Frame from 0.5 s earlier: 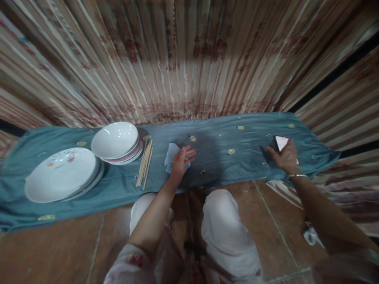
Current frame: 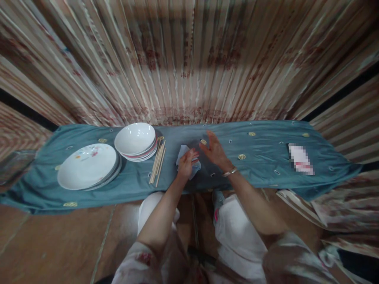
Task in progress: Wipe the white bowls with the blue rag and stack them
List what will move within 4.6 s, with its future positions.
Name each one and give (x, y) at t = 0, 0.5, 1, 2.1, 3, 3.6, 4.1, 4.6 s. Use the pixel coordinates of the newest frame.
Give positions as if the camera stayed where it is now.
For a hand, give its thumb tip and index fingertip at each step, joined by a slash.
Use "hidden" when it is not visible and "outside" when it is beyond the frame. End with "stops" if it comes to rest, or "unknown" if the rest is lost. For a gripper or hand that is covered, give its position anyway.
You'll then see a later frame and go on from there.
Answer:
blue rag: (188, 162) (184, 164) (179, 166) (179, 166) (189, 168) (192, 158) (185, 152) (190, 151)
white bowl with blue flower: (135, 138) (135, 138) (135, 138) (159, 132) (173, 146) (186, 148) stops
left hand: (193, 148)/(195, 150) (175, 158)/(176, 154) (166, 154)/(165, 150) (148, 152)/(159, 148) (169, 158)/(161, 147) (182, 158)/(175, 149) (184, 157)/(179, 149) (185, 159)/(176, 147)
right hand: (200, 144)/(205, 132) (183, 158)/(182, 148) (165, 138)/(165, 142) (179, 136)/(178, 131) (191, 164)/(184, 161) (196, 156)/(191, 151) (187, 170)/(176, 157) (193, 162)/(187, 159)

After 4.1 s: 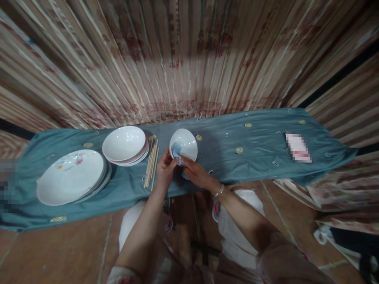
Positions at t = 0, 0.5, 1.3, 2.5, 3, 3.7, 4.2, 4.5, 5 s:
blue rag: (178, 153) (184, 150) (188, 137) (177, 151) (181, 159) (183, 159) (185, 151) (187, 146) (186, 139)
right hand: (183, 170)/(170, 158) (189, 160)/(183, 158) (190, 147)/(188, 136) (178, 157)/(171, 155) (183, 163)/(180, 164) (188, 163)/(187, 167) (190, 156)/(186, 161) (191, 151)/(186, 154) (189, 147)/(185, 139)

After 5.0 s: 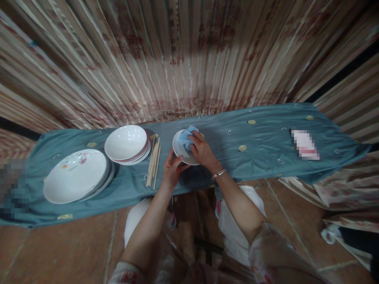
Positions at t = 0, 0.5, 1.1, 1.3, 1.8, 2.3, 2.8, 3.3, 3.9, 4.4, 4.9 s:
blue rag: (188, 137) (184, 138) (180, 147) (179, 148) (184, 159) (190, 158) (191, 151) (192, 144) (192, 138) (189, 136) (182, 140)
white bowl with blue flower: (187, 148) (191, 148) (192, 147) (192, 148) (190, 147) (189, 147) (188, 147) (188, 146) (189, 147) (195, 149) (196, 148)
left hand: (185, 156)/(177, 146) (185, 156)/(179, 146) (184, 155)/(181, 148) (184, 155)/(180, 148) (184, 156)/(180, 148) (185, 156)/(178, 146) (185, 156)/(177, 144) (185, 155)/(178, 145) (187, 156)/(181, 146) (188, 157)/(184, 147) (187, 156)/(185, 148)
right hand: (191, 145)/(186, 137) (187, 149)/(180, 139) (183, 153)/(175, 147) (184, 155)/(176, 153) (187, 158)/(184, 163) (191, 158)/(192, 165) (195, 154)/(195, 161) (198, 147)/(193, 149) (196, 143)/(191, 138) (191, 145)/(185, 135) (185, 149)/(177, 142)

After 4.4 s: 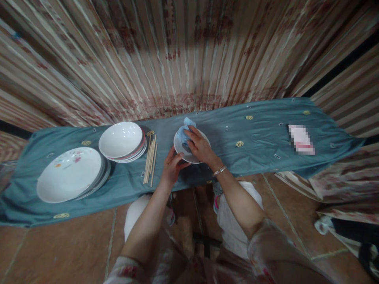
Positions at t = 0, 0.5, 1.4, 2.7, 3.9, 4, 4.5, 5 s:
blue rag: (185, 133) (178, 137) (180, 149) (190, 156) (180, 148) (180, 149) (192, 156) (200, 146)
right hand: (188, 141)/(182, 131) (182, 145)/(173, 139) (183, 154)/(179, 155) (193, 155)/(194, 162) (183, 153)/(178, 156) (182, 155)/(178, 157) (189, 154)/(186, 154) (195, 139)/(193, 138)

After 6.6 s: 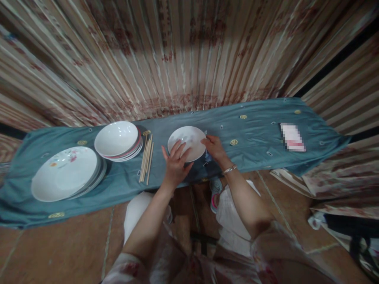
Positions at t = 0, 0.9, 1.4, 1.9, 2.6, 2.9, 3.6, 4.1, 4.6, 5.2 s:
blue rag: (207, 153) (199, 137) (185, 130) (181, 133) (191, 130) (195, 137) (196, 128) (189, 128) (193, 132) (196, 132)
white bowl with blue flower: (187, 144) (183, 143) (181, 148) (179, 148) (182, 147) stops
left hand: (192, 161)/(192, 150) (181, 151)/(182, 150) (182, 151)/(181, 149) (180, 152)/(179, 152) (170, 146)/(174, 148) (168, 147)/(172, 149) (173, 146)/(179, 145) (171, 149)/(171, 145) (171, 148)/(171, 146) (174, 148)/(175, 147)
right hand: (201, 140)/(202, 145) (205, 131)/(198, 142) (187, 141)/(181, 129) (181, 148)/(173, 137) (192, 132)/(187, 128) (195, 132)/(189, 131) (196, 126)/(191, 127) (191, 128)/(186, 126) (193, 131)/(188, 131) (196, 126)/(191, 131)

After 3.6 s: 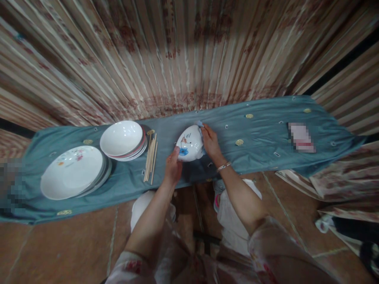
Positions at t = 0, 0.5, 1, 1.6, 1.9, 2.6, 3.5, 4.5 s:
blue rag: (201, 128) (195, 128) (197, 132) (201, 131) (200, 128) (190, 130) hidden (185, 133)
white bowl with blue flower: (190, 144) (186, 145) (185, 146) (187, 144) (189, 144) (184, 148) (185, 145) (184, 151)
left hand: (178, 146)/(184, 145) (176, 149)/(176, 145) (176, 148)/(175, 146) (179, 148)/(180, 147) (183, 153)/(179, 147) (179, 150)/(177, 147) (177, 151)/(176, 148) (184, 152)/(179, 148)
right hand: (201, 126)/(195, 126) (196, 128)/(191, 125) (198, 130)/(193, 130) (201, 126)/(196, 131) (200, 126)/(195, 126) (193, 135)/(186, 128) unknown

